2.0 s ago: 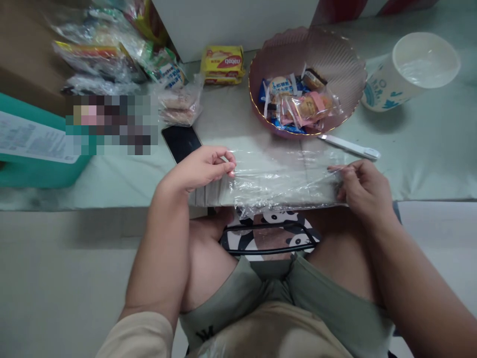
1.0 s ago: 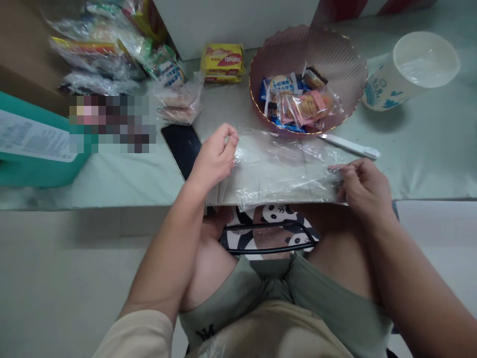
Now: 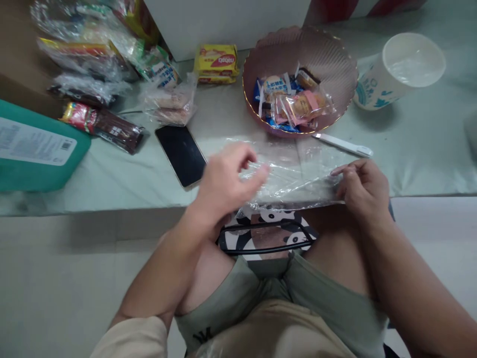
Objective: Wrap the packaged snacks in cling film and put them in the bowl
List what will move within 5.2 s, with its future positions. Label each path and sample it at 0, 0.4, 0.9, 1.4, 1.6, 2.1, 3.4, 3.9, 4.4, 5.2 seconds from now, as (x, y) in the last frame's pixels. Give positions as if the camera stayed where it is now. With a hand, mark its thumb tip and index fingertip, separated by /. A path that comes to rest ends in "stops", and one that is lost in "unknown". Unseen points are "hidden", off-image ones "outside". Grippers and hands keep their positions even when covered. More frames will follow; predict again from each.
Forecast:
clear cling film sheet: (287, 175) (298, 172) (291, 163) (293, 165) (293, 166) (294, 168) (284, 165) (282, 164) (281, 163) (272, 160)
left hand: (262, 170)/(255, 163) (258, 174)/(260, 179) (241, 136)/(241, 147) (249, 154)/(241, 154) (246, 153)/(240, 152) (261, 151)/(264, 150) (231, 135)/(224, 128) unknown
right hand: (341, 169)/(346, 175) (358, 161)/(369, 170) (345, 166)/(355, 167) (350, 163)/(363, 164) (350, 161)/(363, 165) (350, 162)/(362, 164) (359, 158)/(347, 165) (364, 145)/(357, 158) (369, 149)/(367, 155) (330, 161)/(339, 154)

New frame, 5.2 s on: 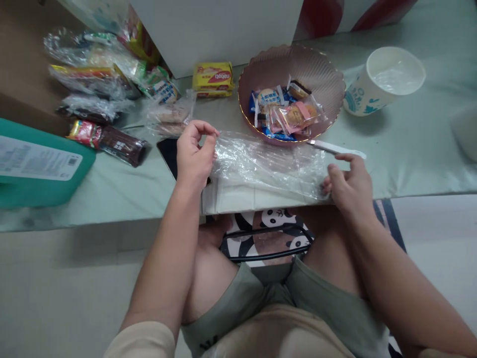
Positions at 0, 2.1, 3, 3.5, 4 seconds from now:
clear cling film sheet: (270, 167) (272, 171) (275, 172) (268, 174) (283, 195)
left hand: (219, 131)/(213, 134) (220, 153)/(215, 149) (259, 184)/(267, 165) (298, 206)/(301, 192) (295, 219)/(303, 223)

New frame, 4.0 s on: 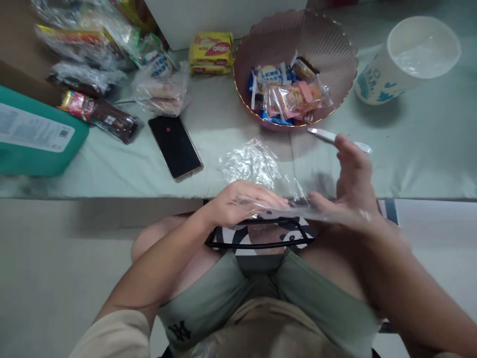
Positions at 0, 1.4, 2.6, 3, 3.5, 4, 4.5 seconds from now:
clear cling film sheet: (267, 183) (243, 176) (248, 161) (248, 160) (252, 168) (247, 173) (244, 177)
left hand: (275, 209)/(285, 215) (217, 194)/(212, 208) (255, 198)/(251, 186) (246, 188)/(247, 188) (235, 184)/(239, 186) (229, 181)/(219, 195) (223, 184)/(208, 198)

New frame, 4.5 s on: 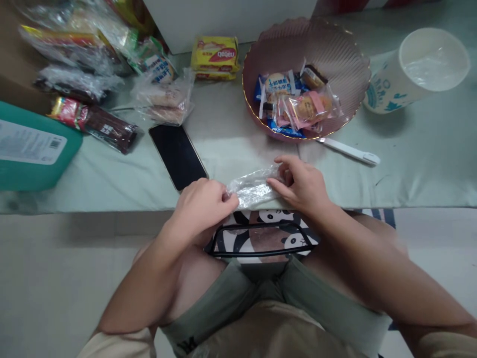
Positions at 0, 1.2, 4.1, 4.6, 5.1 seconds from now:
clear cling film sheet: (253, 189) (263, 182) hidden hidden hidden
yellow Nabati wafer packets: (215, 58) (215, 58) hidden (245, 162) (198, 123)
clear cling film sheet: (215, 58) (215, 58) hidden (247, 168) (200, 124)
white utility knife: (350, 152) (350, 152) (350, 152) (350, 152) (338, 152)
left hand: (232, 196)/(217, 212) (270, 187)/(267, 186) (183, 124)/(182, 149) (229, 175)/(251, 158) (208, 125)/(205, 116)
right hand: (271, 177)/(273, 163) (271, 185)/(270, 185) unknown

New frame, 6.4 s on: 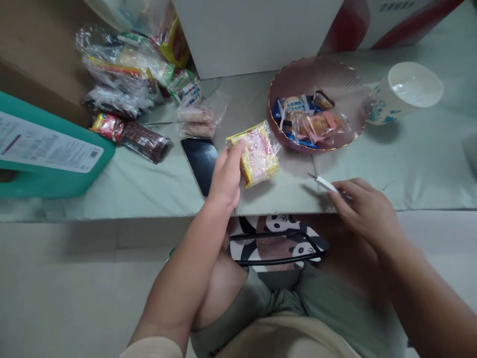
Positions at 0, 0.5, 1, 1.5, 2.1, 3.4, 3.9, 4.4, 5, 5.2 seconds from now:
yellow Nabati wafer packets: (254, 154) (289, 171) (284, 170) (292, 169) (288, 168) (279, 171) (281, 172) (287, 167) stops
clear cling film sheet: (256, 154) (288, 170) (283, 170) (289, 169) (284, 166) (268, 169) (287, 172) (294, 170) (300, 169) (296, 169)
white utility knife: (332, 188) (361, 175) (365, 173) stops
left hand: (249, 137)/(248, 144) (280, 178)/(269, 166) (289, 179)/(283, 169) (286, 172)/(286, 174) (284, 178)/(279, 175) (249, 163)/(248, 156) (243, 162)/(243, 159) (244, 160)/(242, 154) (254, 153)/(254, 147) (263, 161)/(262, 150)
right hand: (329, 193)/(326, 192) (347, 177)/(344, 171) (296, 173)/(282, 165) (296, 178)/(292, 168) (292, 172)/(285, 177) (290, 173)/(289, 177) (333, 175)/(332, 183) (333, 178)/(335, 175) (343, 177)/(342, 176) (320, 178)/(320, 166)

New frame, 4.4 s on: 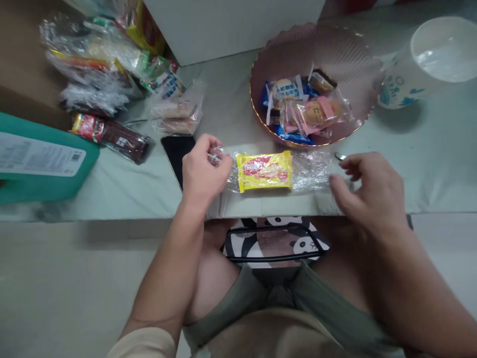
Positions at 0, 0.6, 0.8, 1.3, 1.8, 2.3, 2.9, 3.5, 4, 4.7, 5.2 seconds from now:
yellow Nabati wafer packets: (265, 171) (265, 171) (265, 171) (279, 174) (278, 181) (275, 186) (279, 192) (278, 198) (265, 191) (442, 221) (339, 45)
clear cling film sheet: (282, 171) (288, 170) (283, 170) (283, 175) (274, 184) (275, 202) (305, 195) (279, 191) (249, 178) (277, 188) (276, 192)
left hand: (225, 160)/(222, 154) (236, 153)/(236, 145) (245, 161)/(245, 149) (255, 183)/(260, 171) (249, 201)/(244, 207) (245, 207)/(233, 196) (250, 184)/(256, 168) (242, 132)/(242, 138) (228, 126)/(230, 133) (227, 140)/(233, 142) (231, 139)/(237, 143)
right hand: (327, 180)/(330, 176) (338, 180)/(335, 179) (311, 180)/(312, 166) (315, 204)/(313, 210) (303, 200)/(297, 200) (314, 186)/(309, 171) (352, 146)/(340, 142) (340, 191)/(342, 191) (262, 208)/(269, 169) (387, 230)/(392, 178) (333, 65)/(367, 14)

